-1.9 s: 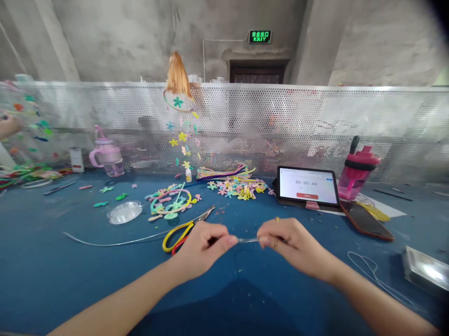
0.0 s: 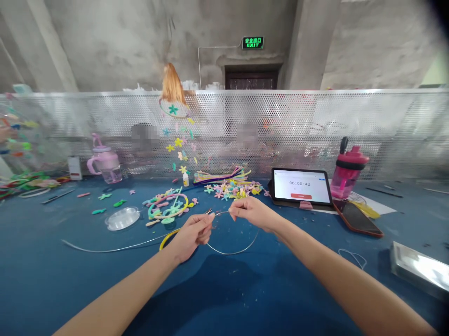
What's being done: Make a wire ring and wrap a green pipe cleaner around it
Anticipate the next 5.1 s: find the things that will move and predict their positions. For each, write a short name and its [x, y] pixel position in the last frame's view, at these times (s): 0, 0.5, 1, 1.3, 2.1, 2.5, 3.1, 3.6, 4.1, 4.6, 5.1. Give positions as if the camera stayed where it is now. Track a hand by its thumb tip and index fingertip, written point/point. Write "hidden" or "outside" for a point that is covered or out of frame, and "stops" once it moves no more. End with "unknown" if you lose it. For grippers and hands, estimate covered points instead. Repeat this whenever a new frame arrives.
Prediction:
thin silver wire ring: [232, 233] [235, 219] [233, 228] [234, 227] [231, 240] [226, 226] [225, 228] [225, 229] [223, 233] [221, 234] [219, 236]
left hand: [214, 214]/[202, 233] [209, 211]/[208, 234] [213, 215]/[203, 237] [213, 215]/[202, 237] [216, 216]/[220, 215] [204, 206]/[209, 219] [200, 211]/[197, 229] [200, 209]/[193, 229] [198, 215]/[189, 235] [193, 220]/[185, 243] [190, 222]/[188, 246]
right hand: [229, 211]/[236, 221] [249, 198]/[251, 208] [255, 216]/[259, 229] [256, 216]/[260, 229] [248, 252]/[251, 260] [250, 235]/[247, 239] [251, 218]/[242, 232] [252, 219]/[255, 241] [251, 220]/[256, 242] [248, 221]/[255, 242] [246, 220]/[250, 242]

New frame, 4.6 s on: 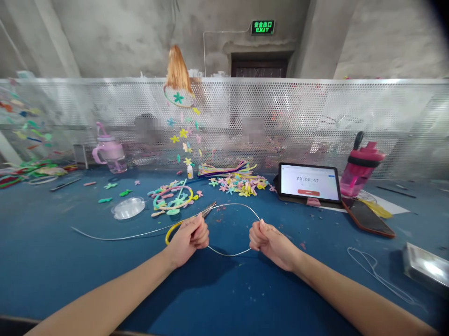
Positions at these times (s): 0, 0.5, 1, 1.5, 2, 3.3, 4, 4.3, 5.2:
thin silver wire ring: [232, 230] [231, 232] [235, 225] [243, 232] [248, 244] [256, 260] [249, 233] [246, 243] [244, 256]
left hand: [202, 214]/[194, 237] [199, 216]/[198, 242] [228, 196]/[225, 211] [228, 200]/[229, 217] [245, 202]/[244, 222] [257, 219]/[255, 242] [243, 262]/[241, 267] [246, 264]/[242, 271] [244, 268]/[240, 280]
right hand: [262, 218]/[269, 240] [260, 217]/[264, 240] [269, 205]/[260, 219] [268, 210]/[272, 231] [261, 213]/[260, 224] [265, 222]/[268, 241] [262, 264]/[256, 266] [249, 266]/[255, 267] [249, 267]/[250, 280]

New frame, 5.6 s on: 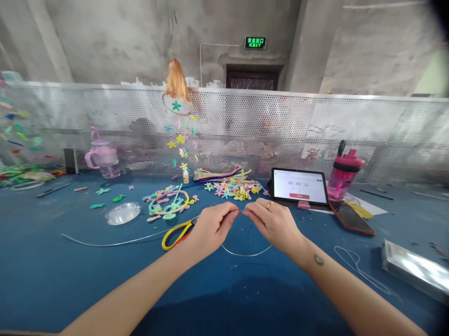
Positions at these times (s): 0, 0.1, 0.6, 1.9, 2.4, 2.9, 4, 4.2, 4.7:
thin silver wire ring: [246, 233] [245, 232] [242, 238] [244, 238] [246, 236] [251, 226] stops
left hand: [237, 213]/[239, 218] [236, 211]/[238, 215] [235, 217]/[233, 210] unknown
right hand: [247, 213]/[248, 215] [244, 210]/[247, 212] [239, 213]/[241, 211] [245, 222]/[244, 215] [247, 210]/[249, 211] [250, 195]/[257, 207] [249, 198]/[257, 209] [249, 198]/[260, 211] [250, 197]/[262, 211]

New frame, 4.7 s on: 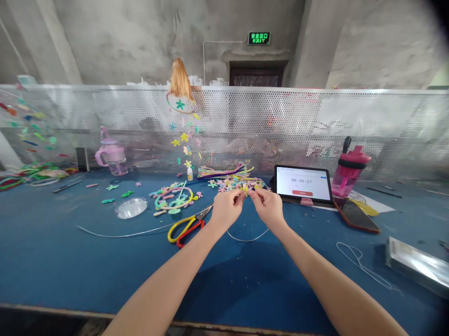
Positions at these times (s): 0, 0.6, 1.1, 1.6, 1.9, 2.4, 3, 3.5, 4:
thin silver wire ring: [248, 217] [248, 215] [246, 203] [251, 202] [225, 181] [235, 181] [237, 186] [237, 190] [239, 191]
left hand: [245, 195]/[246, 198] [243, 194]/[244, 199] [246, 191]/[242, 204] [248, 205]/[247, 209] [237, 204]/[240, 203] [234, 202]/[238, 196] [215, 179]/[213, 194] [208, 178]/[214, 190] [213, 182]/[218, 191]
right hand: [250, 191]/[261, 204] [258, 186]/[257, 202] [251, 192]/[261, 205] [254, 201]/[255, 195] [244, 195]/[230, 199] [255, 188]/[247, 195] [260, 185]/[259, 197] [261, 186]/[260, 199] [261, 185]/[262, 199]

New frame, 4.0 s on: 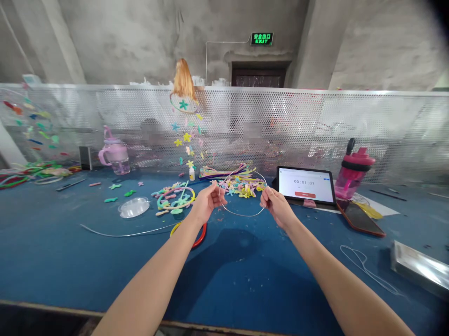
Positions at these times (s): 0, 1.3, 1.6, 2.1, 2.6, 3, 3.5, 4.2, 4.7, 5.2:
thin silver wire ring: [243, 192] [241, 212] [245, 209] [246, 210] [243, 215] [245, 217] [248, 217] outside hidden outside
left hand: [218, 183]/[223, 192] [238, 203]/[248, 204] [239, 211]/[251, 206] [244, 207]/[240, 219] [243, 205]/[241, 222] [243, 203]/[244, 215] [246, 205]/[247, 208] [250, 273]/[244, 298] outside outside
right hand: [266, 187]/[267, 201] [251, 205]/[248, 206] [251, 206]/[244, 201] [250, 207]/[246, 205] [252, 209]/[244, 208] [257, 206]/[248, 209] [256, 204]/[248, 203] [266, 268]/[262, 273] outside outside

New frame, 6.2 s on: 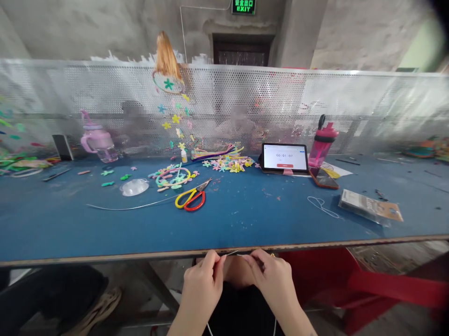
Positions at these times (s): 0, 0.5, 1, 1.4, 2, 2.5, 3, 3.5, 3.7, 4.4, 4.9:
thin silver wire ring: [241, 301] [239, 294] [246, 296] [255, 293] [257, 292] [263, 285] [264, 286] [252, 296] [254, 293] [264, 278] [262, 283]
left hand: [224, 257]/[219, 269] [226, 252]/[219, 264] [233, 249]/[224, 260] [240, 246]/[230, 259] [242, 245]/[232, 257] [250, 239]/[258, 239] [249, 243]/[253, 250] [236, 251]/[228, 264] [238, 248]/[230, 263] [245, 241]/[238, 257] [246, 241]/[238, 258]
right hand: [248, 254]/[251, 261] [247, 248]/[250, 258] [252, 249]/[254, 259] [260, 247]/[261, 258] [260, 247]/[262, 258] [269, 241]/[267, 250] [268, 241]/[269, 253] [255, 249]/[259, 260] [257, 248]/[260, 259] [270, 240]/[270, 251] [268, 243]/[271, 256]

